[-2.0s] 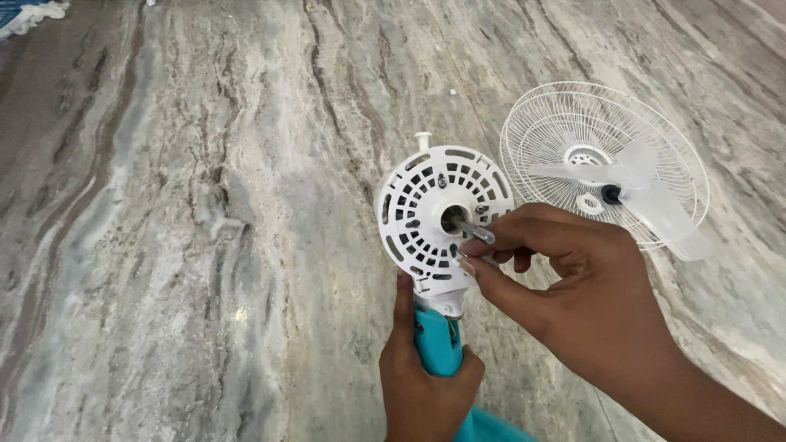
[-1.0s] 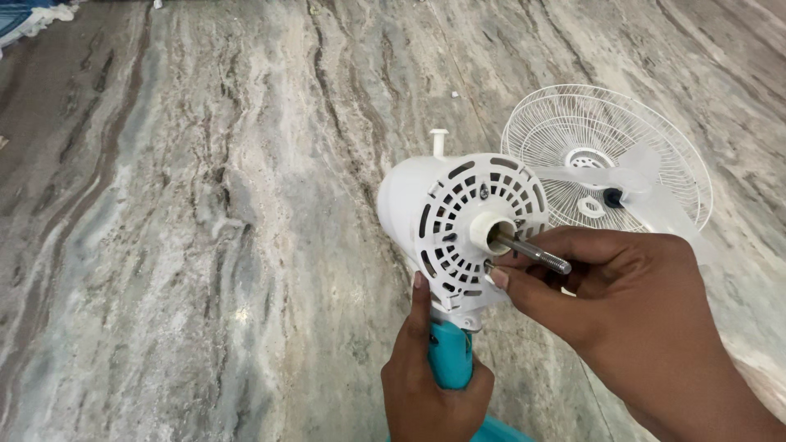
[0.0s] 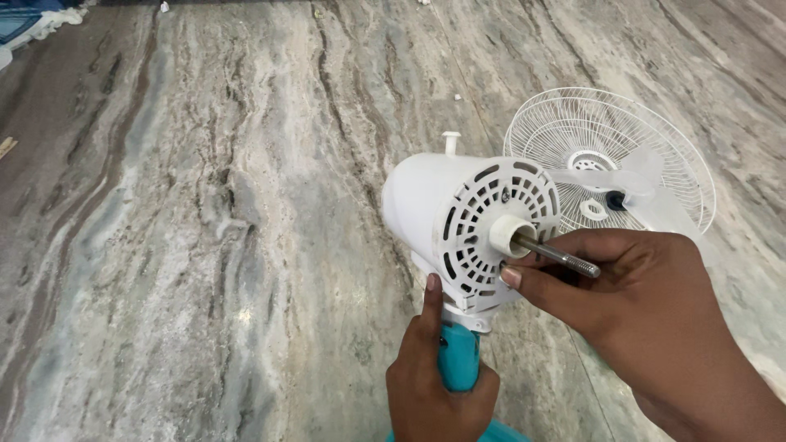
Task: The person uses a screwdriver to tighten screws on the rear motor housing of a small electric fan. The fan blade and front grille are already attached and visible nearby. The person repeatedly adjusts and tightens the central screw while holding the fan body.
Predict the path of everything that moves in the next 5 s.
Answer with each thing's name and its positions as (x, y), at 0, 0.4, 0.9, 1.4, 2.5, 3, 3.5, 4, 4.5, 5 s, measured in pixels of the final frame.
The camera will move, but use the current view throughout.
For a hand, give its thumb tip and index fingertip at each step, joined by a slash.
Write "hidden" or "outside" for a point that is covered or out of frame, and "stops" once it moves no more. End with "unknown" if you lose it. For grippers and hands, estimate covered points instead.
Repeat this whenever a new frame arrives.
white and teal table fan body: (461, 255) (464, 258) (465, 261) (469, 263) (471, 267) (475, 268) (473, 270) (462, 262) (449, 258) (446, 255)
green-handled screwdriver: hidden (602, 359) (602, 359) (602, 359) (602, 359) (602, 359) (602, 359) (602, 359) (628, 338) hidden
small metal screw: (504, 265) (497, 264) (489, 263) (481, 261) (488, 262) (483, 262) (478, 261) (472, 260) stops
left hand: (469, 367)/(425, 274) (466, 370)/(421, 273) (467, 376)/(420, 278) (477, 381)/(424, 274) (478, 381)/(401, 276) (482, 380)/(409, 276) (480, 383)/(406, 274) (473, 377)/(398, 275) (472, 375)/(389, 278) (474, 369)/(385, 271)
right hand: (514, 280)/(519, 265) (507, 277)/(546, 196) (491, 277)/(505, 213) (495, 273)/(547, 207) (505, 275)/(503, 262) (523, 275)/(506, 254) (514, 278)/(493, 257) (572, 296)/(576, 291) (601, 327)/(607, 314) (546, 284)/(549, 253)

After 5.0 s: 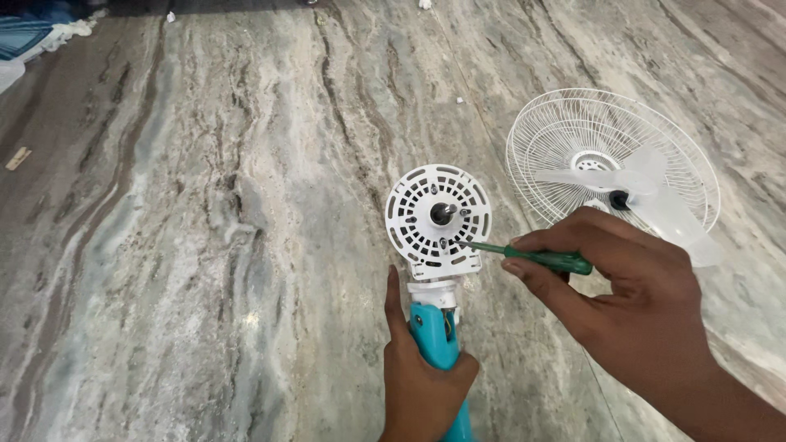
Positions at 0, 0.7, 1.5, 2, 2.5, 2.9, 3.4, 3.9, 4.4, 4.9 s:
white and teal table fan body: (436, 252) (442, 252) (442, 250) (435, 249) (455, 257) (448, 252) stops
green-handled screwdriver: (528, 255) (511, 249) (497, 229) (484, 226) (496, 232) (518, 234) (506, 241) (508, 245) (501, 231) (500, 234)
small metal screw: (443, 243) (447, 240) (446, 238) (440, 237) (464, 245) (456, 243) stops
left hand: (463, 356)/(381, 268) (463, 352)/(386, 269) (466, 353)/(389, 271) (465, 349)/(384, 269) (472, 361)/(398, 270) stops
right hand: (519, 271)/(521, 243) (498, 265)/(505, 242) (507, 237)/(517, 210) (515, 241)/(506, 212) (503, 231)/(545, 219) (499, 251)/(539, 244) (523, 258)/(521, 235) (502, 267)/(521, 245) (497, 243)/(508, 207) (523, 256)/(530, 232)

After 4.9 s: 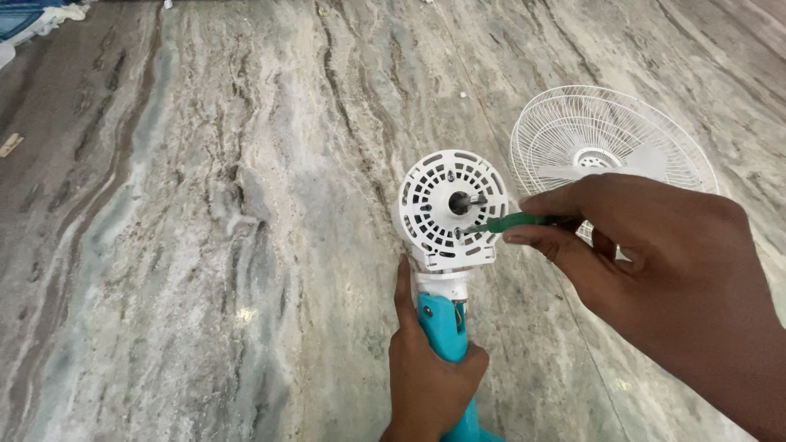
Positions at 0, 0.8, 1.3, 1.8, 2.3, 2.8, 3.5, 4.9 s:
white and teal table fan body: (448, 242) (426, 235) (434, 239) (444, 239) (446, 242) (441, 233) (429, 242) (441, 199)
green-handled screwdriver: (508, 222) (488, 236) (499, 242) (521, 238) (517, 244) (515, 244) (492, 248) (504, 258)
small metal screw: (458, 232) (441, 225) (450, 233) (465, 234) (465, 235) (459, 227) (455, 227) hidden
left hand: (471, 348)/(396, 257) (451, 332)/(381, 253) (455, 337)/(375, 251) (456, 333)/(377, 250) (455, 337)/(378, 251) (458, 332)/(378, 252) (439, 311)/(358, 239) (426, 257)/(354, 194)
right hand: (531, 247)/(539, 222) (525, 278)/(518, 235) (520, 279)/(544, 259) (543, 284)/(540, 246) (536, 291)/(537, 248) (539, 290)/(554, 253) (518, 291)/(517, 252) (488, 273)/(498, 257)

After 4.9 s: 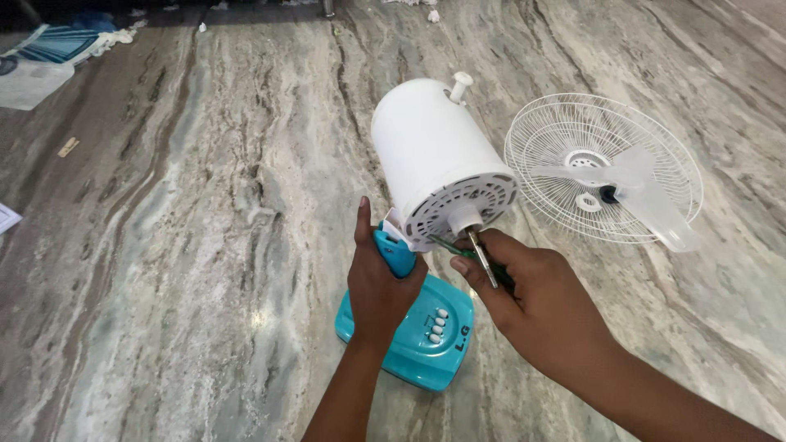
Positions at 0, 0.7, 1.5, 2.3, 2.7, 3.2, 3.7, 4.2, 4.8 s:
white and teal table fan body: (424, 209) (396, 225) (393, 222) (390, 222) (393, 224) (392, 222) stops
green-handled screwdriver: (473, 257) (459, 263) (483, 264) (485, 266) (471, 260) (464, 254) (458, 256) (476, 266) (449, 257)
left hand: (418, 256)/(358, 202) (339, 155)/(302, 63) (393, 105)/(367, 94) (391, 111)/(373, 104) (394, 111)/(371, 98) (393, 104)/(375, 111) (393, 103)/(375, 112) (395, 112)/(375, 113) (408, 112)/(381, 99)
right hand: (458, 268)/(471, 256) (446, 273)/(454, 256) (476, 271)/(469, 265) (475, 273)/(471, 259) (473, 278)/(485, 266) (473, 266)/(462, 270) (462, 278)/(479, 276) (468, 278)/(476, 273) (459, 259)/(444, 282)

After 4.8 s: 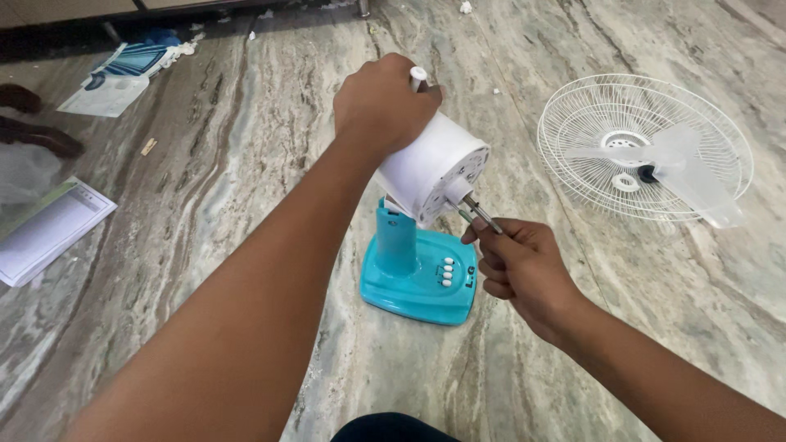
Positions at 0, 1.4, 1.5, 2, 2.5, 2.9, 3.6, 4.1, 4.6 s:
green-handled screwdriver: (473, 222) (490, 226) (490, 226) (483, 222) (469, 218) (486, 225) (475, 225) (496, 243) (531, 286)
left hand: (432, 90)/(407, 82) (425, 75)/(399, 80) (425, 74)/(399, 80) (425, 70)/(398, 75) (425, 75)/(401, 82) (425, 76)/(403, 84) (425, 77)/(403, 83) (414, 77)/(397, 88) (405, 80)/(400, 106)
right hand: (482, 224)/(468, 245) (476, 227)/(477, 230) (477, 224)/(472, 225) (478, 228)/(483, 224) (474, 221)/(462, 241) (479, 227)/(479, 229) (474, 231)/(473, 231) (486, 241)/(479, 238) (516, 286)/(511, 280)

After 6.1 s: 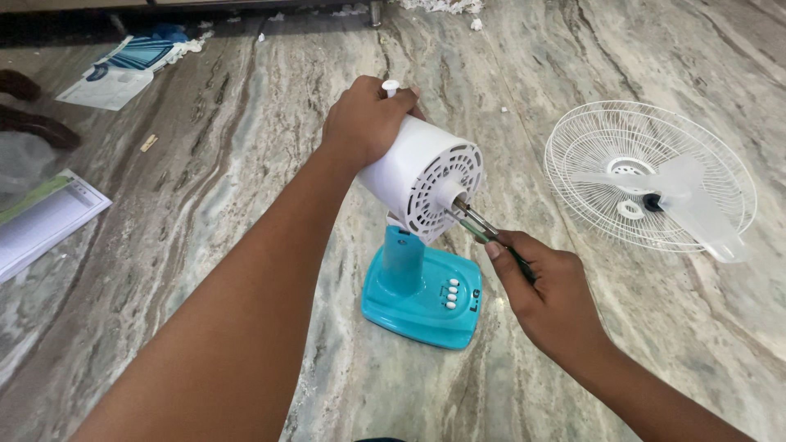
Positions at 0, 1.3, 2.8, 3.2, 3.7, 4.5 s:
green-handled screwdriver: (495, 246) (481, 228) (475, 230) (476, 226) (490, 237) (492, 234)
left hand: (414, 93)/(411, 117) (415, 89)/(396, 106) (410, 88)/(407, 112) (409, 90)/(404, 113) (409, 92)/(402, 113) (410, 89)/(398, 110)
right hand: (492, 252)/(487, 246) (492, 237)/(475, 248) (477, 238)/(468, 234) (486, 227)/(479, 244) (484, 240)/(479, 240) (489, 239)/(485, 240)

